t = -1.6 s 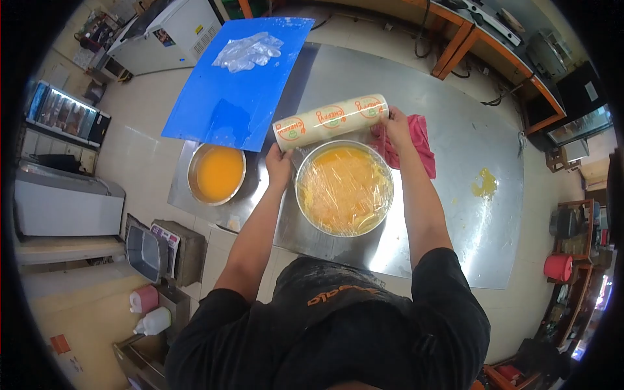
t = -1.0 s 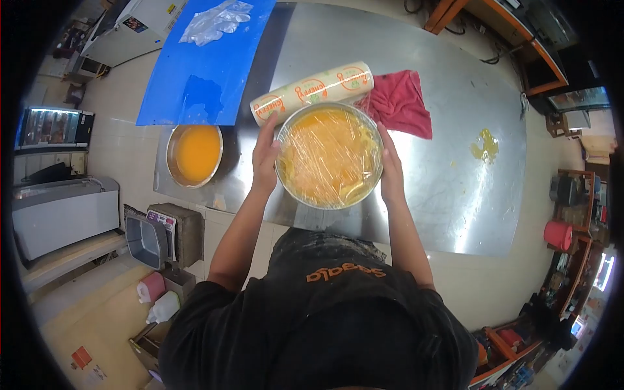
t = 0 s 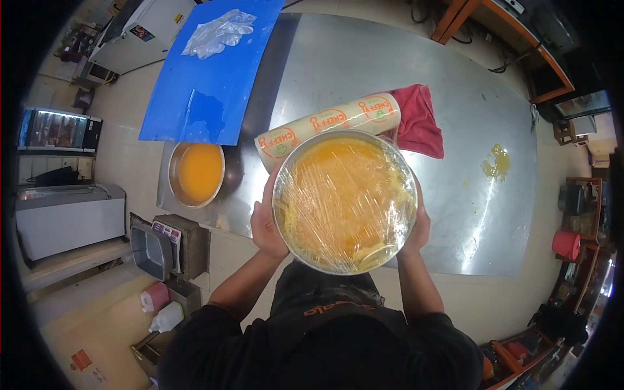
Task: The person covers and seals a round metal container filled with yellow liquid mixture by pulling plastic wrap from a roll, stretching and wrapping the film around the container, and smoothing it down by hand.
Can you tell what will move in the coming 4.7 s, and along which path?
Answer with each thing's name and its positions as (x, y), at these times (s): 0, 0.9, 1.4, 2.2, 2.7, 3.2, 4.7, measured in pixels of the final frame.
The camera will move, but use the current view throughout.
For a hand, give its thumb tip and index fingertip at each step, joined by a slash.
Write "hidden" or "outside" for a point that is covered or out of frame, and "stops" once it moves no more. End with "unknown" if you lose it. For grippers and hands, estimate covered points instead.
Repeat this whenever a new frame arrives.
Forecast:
round metal pan of yellow mixture: (344, 203) (362, 252) (371, 225) (372, 229) (372, 229) (377, 246) outside
roll of plastic wrap: (328, 123) (328, 123) (328, 123) (365, 149) (349, 119) (341, 196) (341, 196)
left hand: (258, 199)/(284, 165) (295, 239)/(316, 210) (310, 222)/(326, 192) (310, 140)/(318, 142) (305, 127)/(304, 122) (319, 218)/(318, 188) (203, 231)/(287, 185)
right hand: (425, 205)/(406, 171) (429, 256)/(418, 222) (430, 231)/(417, 202) (428, 223)/(417, 203) (424, 219)/(418, 202) (445, 227)/(440, 198) (505, 262)/(479, 219)

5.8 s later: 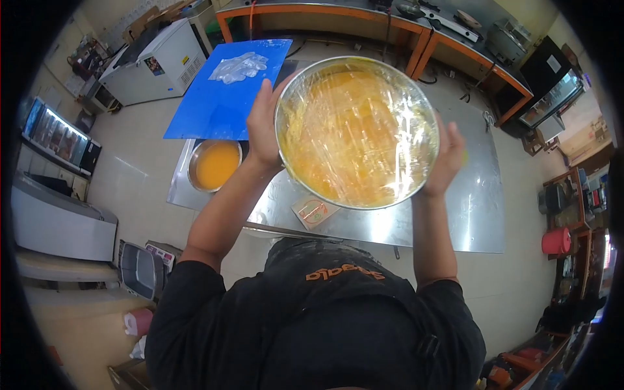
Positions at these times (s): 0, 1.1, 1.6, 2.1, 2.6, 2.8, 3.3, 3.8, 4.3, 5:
round metal pan of yellow mixture: (357, 133) (322, 113) (327, 121) (324, 115) (324, 115) (324, 115) (324, 115) (324, 115) (324, 115) (322, 109)
roll of plastic wrap: (318, 211) (318, 211) (318, 211) (339, 188) (325, 169) (310, 125) (296, 55) (311, 60) (322, 58) (332, 45)
left hand: (263, 79)/(309, 72) (284, 91)/(301, 90) (285, 101)/(295, 104) (291, 167)/(281, 172) (260, 174)/(245, 161) (253, 140)/(234, 131) (262, 81)/(251, 75) (280, 81)/(278, 79) (290, 84)/(288, 80) (292, 93)/(298, 102)
right hand: (452, 124)/(418, 101) (360, 109)/(353, 103) (373, 117)/(361, 115) (379, 161)/(375, 167) (384, 161)/(383, 158) (373, 110)/(370, 106) (346, 49)/(346, 51) (354, 71)/(352, 72) (362, 81)/(361, 81) (349, 82)/(348, 90)

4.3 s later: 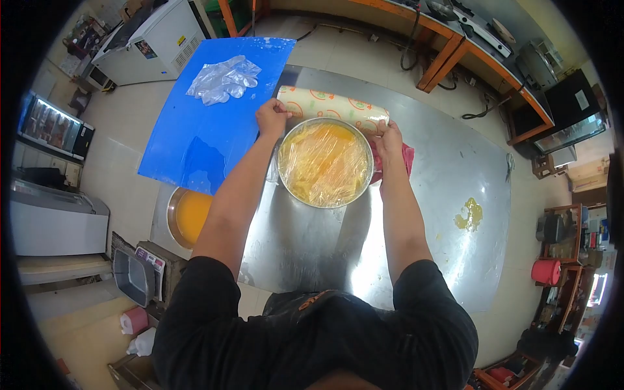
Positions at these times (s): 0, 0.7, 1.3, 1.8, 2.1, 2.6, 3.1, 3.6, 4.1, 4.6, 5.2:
round metal pan of yellow mixture: (325, 163) (325, 162) (325, 163) (325, 164) (324, 163) (325, 163) (325, 197) (325, 261) (319, 268) stops
roll of plastic wrap: (332, 108) (352, 124) (352, 124) (352, 124) (352, 124) (352, 124) (352, 124) (352, 124) (352, 124) (345, 216) (337, 211)
left hand: (287, 114)/(283, 110) (288, 130)/(295, 139) (277, 133)/(277, 119) (269, 142)/(279, 135) (274, 177)/(288, 169) (276, 140)/(292, 138) (264, 172)/(290, 162) unknown
right hand: (382, 119)/(380, 116) (366, 126)/(362, 132) (388, 138)/(383, 129) (380, 170)/(371, 158) (377, 205)/(378, 195) (378, 155)/(363, 145) (385, 196)/(370, 179) (383, 265)/(370, 243) (377, 262)/(382, 249) (376, 233)/(381, 224) (388, 277)/(382, 250)

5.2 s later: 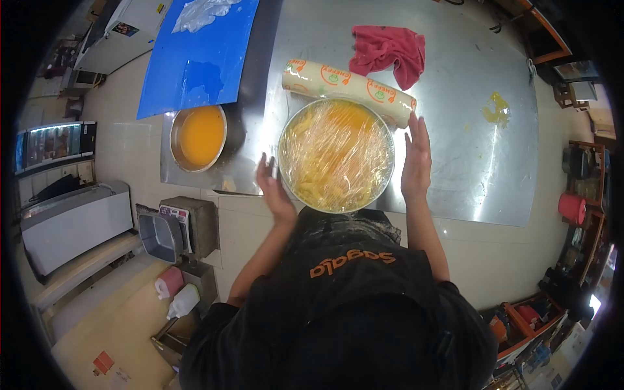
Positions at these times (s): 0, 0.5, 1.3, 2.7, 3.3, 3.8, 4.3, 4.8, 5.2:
round metal pan of yellow mixture: (335, 156) (334, 154) (327, 167) (327, 158) (327, 158) (322, 162) (303, 188) (315, 170) (316, 163)
roll of plastic wrap: (349, 90) (349, 90) (349, 90) (366, 75) (351, 98) stops
left hand: (268, 175)/(263, 155) (285, 179)/(287, 155) (263, 204)/(275, 165) (304, 48)/(309, 50) (244, 132)/(252, 118) (257, 185)/(273, 159) (201, 205)/(236, 168) (238, 180)/(261, 154) (253, 170)/(268, 149)
right hand: (419, 149)/(406, 122) (392, 143)/(378, 119) (403, 171)/(393, 138) (404, 125)/(408, 111) (395, 125)/(384, 102) (382, 137)/(364, 120) (399, 156)/(365, 131) (378, 150)/(362, 127) (361, 152)/(360, 127)

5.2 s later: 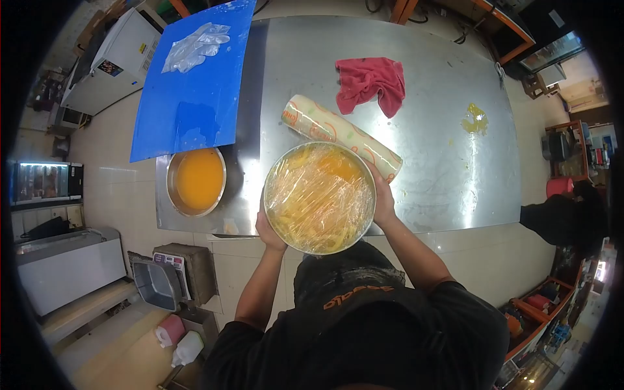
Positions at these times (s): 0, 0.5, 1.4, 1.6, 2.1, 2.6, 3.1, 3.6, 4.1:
round metal pan of yellow mixture: (319, 198) (321, 196) (321, 196) (321, 196) (321, 196) (322, 195) (322, 194) (319, 197) (290, 224)
roll of plastic wrap: (342, 136) (342, 136) (364, 96) (372, 91) (360, 114) stops
left hand: (259, 210)/(271, 188) (248, 177)/(261, 168) (314, 82)/(309, 72) (319, 84)/(313, 73) (271, 108)/(265, 103) (276, 220)/(272, 198) (272, 223)/(269, 196) (277, 229)/(269, 205) (155, 272)/(203, 218)
right hand: (363, 182)/(358, 158) (396, 169)/(391, 160) (412, 110)/(406, 108) (416, 109)/(411, 106) (403, 147)/(410, 131) (374, 165)/(356, 152) (366, 139)/(346, 141) (362, 147)/(336, 136) (412, 135)/(341, 128)

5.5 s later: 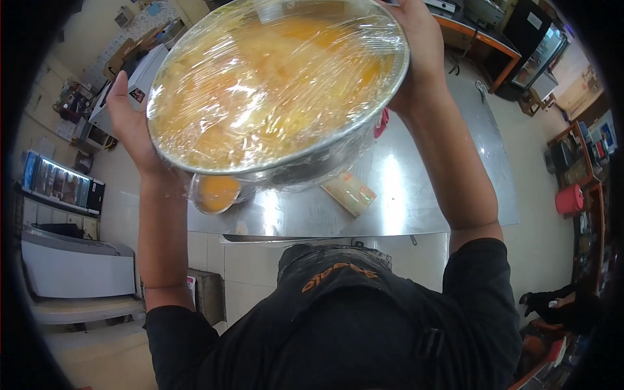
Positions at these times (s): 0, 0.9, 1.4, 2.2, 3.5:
round metal pan of yellow mixture: (278, 90) (432, 146) (419, 171) stops
roll of plastic wrap: (349, 193) (349, 193) (349, 193) (349, 163) (459, 195)
left hand: (129, 85)/(166, 67) (395, 133)/(402, 119) (396, 146)/(400, 139) (343, 117)/(332, 110) (467, 174)/(464, 159)
right hand: outside (478, 118)/(458, 114) (463, 152)/(449, 144) (371, 198)/(368, 207) (464, 251)/(463, 236)

